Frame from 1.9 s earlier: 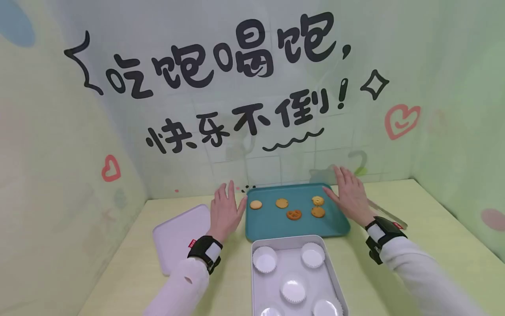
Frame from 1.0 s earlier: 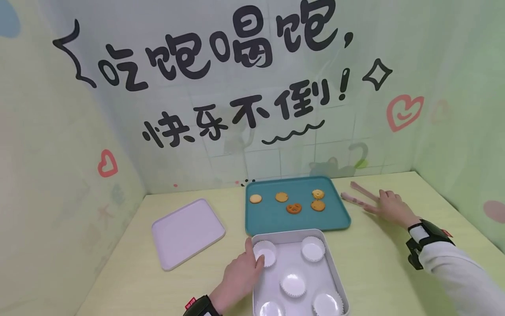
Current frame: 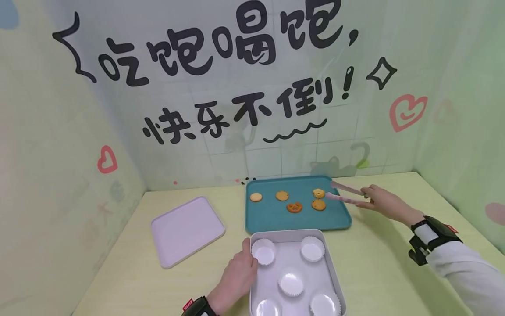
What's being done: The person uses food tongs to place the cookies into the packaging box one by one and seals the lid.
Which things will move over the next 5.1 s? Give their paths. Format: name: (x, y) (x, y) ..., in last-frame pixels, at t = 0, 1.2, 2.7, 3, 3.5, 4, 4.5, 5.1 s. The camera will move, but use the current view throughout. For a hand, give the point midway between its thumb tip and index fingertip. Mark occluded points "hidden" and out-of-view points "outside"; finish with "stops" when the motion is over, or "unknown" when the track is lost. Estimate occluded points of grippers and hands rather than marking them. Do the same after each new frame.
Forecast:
pink food tongs: (353, 196) (333, 204) (270, 233) (266, 235) (263, 235) (296, 205) (302, 202) (301, 203)
round golden-brown cookie: (319, 205) (318, 205) (267, 240) (264, 245) (263, 252) stops
right hand: (352, 199) (338, 207) (294, 231) (288, 235) (288, 234) (316, 208) (315, 205) (314, 205)

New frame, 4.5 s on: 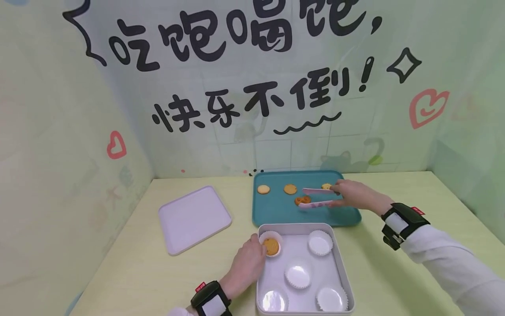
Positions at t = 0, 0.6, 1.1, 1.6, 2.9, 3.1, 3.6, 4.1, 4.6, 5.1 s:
pink food tongs: (322, 198) (322, 199) (321, 199) (322, 198) (343, 222) (345, 230) (335, 234) (330, 235) (336, 206) (344, 187)
pretzel-shaped cookie: (302, 201) (301, 201) (301, 201) (303, 200) (319, 227) (321, 235) (319, 240) (316, 244) stops
right hand: (325, 201) (323, 201) (323, 201) (325, 201) (347, 223) (349, 228) (339, 231) (336, 232) (341, 209) (347, 192)

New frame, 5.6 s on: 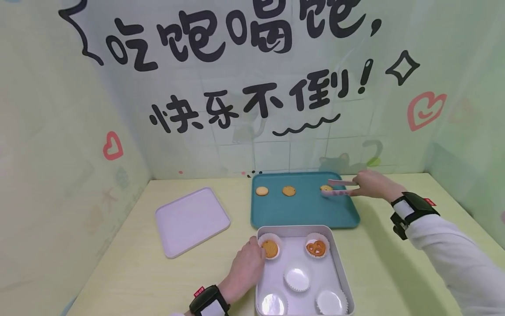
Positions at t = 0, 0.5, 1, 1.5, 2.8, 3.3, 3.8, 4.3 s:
pink food tongs: (343, 188) (342, 188) (341, 188) (338, 186) (319, 264) (319, 266) (315, 210) (310, 191)
yellow swirl cookie: (326, 189) (325, 189) (325, 188) (319, 186) (296, 272) (297, 275) stops
right hand: (346, 192) (345, 193) (343, 193) (341, 193) (324, 259) (324, 259) (320, 215) (314, 196)

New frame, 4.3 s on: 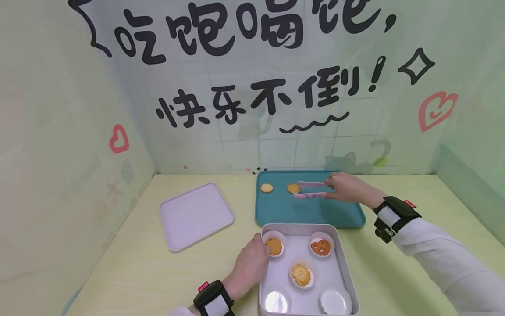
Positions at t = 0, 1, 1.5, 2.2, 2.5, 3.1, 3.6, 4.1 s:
pink food tongs: (316, 190) (308, 188) (309, 187) (312, 210) (313, 244) (298, 283) stops
round chocolate-chip cookie: (294, 189) (293, 187) (293, 188) (288, 213) (285, 250) (278, 295) (276, 297) (277, 301)
right hand: (320, 195) (312, 191) (314, 191) (318, 213) (316, 243) (306, 275) stops

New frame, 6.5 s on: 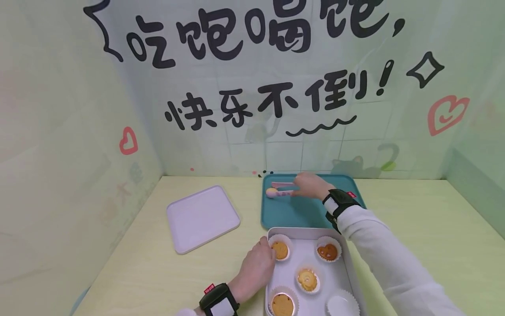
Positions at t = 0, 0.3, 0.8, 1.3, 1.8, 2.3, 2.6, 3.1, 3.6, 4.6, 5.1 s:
pink food tongs: (287, 189) (287, 189) (300, 189) (322, 202) (353, 246) (370, 281) (368, 290) (368, 288) (385, 206) (391, 200) (382, 200)
pale round cookie: (271, 191) (272, 191) (284, 191) (298, 205) (322, 252) (344, 291) (344, 302) (343, 306) stops
right hand: (290, 193) (290, 192) (305, 193) (327, 206) (354, 246) (374, 277) (371, 284) (373, 281) (386, 214) (378, 195) (371, 195)

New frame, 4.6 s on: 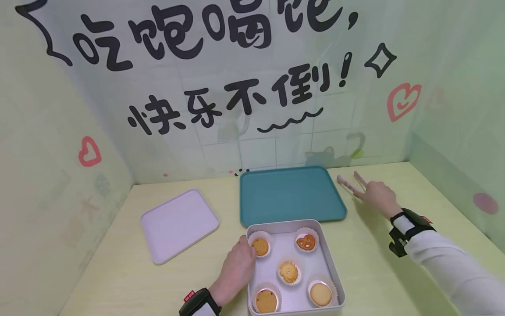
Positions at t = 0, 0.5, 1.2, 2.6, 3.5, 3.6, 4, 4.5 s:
lavender square box lid: (179, 226) (179, 226) (179, 226) (179, 219) (253, 204) (262, 208) (274, 209) (280, 205)
left hand: (248, 242) (247, 242) (247, 241) (143, 228) (209, 203) (219, 204) (233, 205) (235, 208)
right hand: (347, 183) (342, 183) (313, 220) (311, 232) (307, 215) (305, 209) (306, 208) (312, 209)

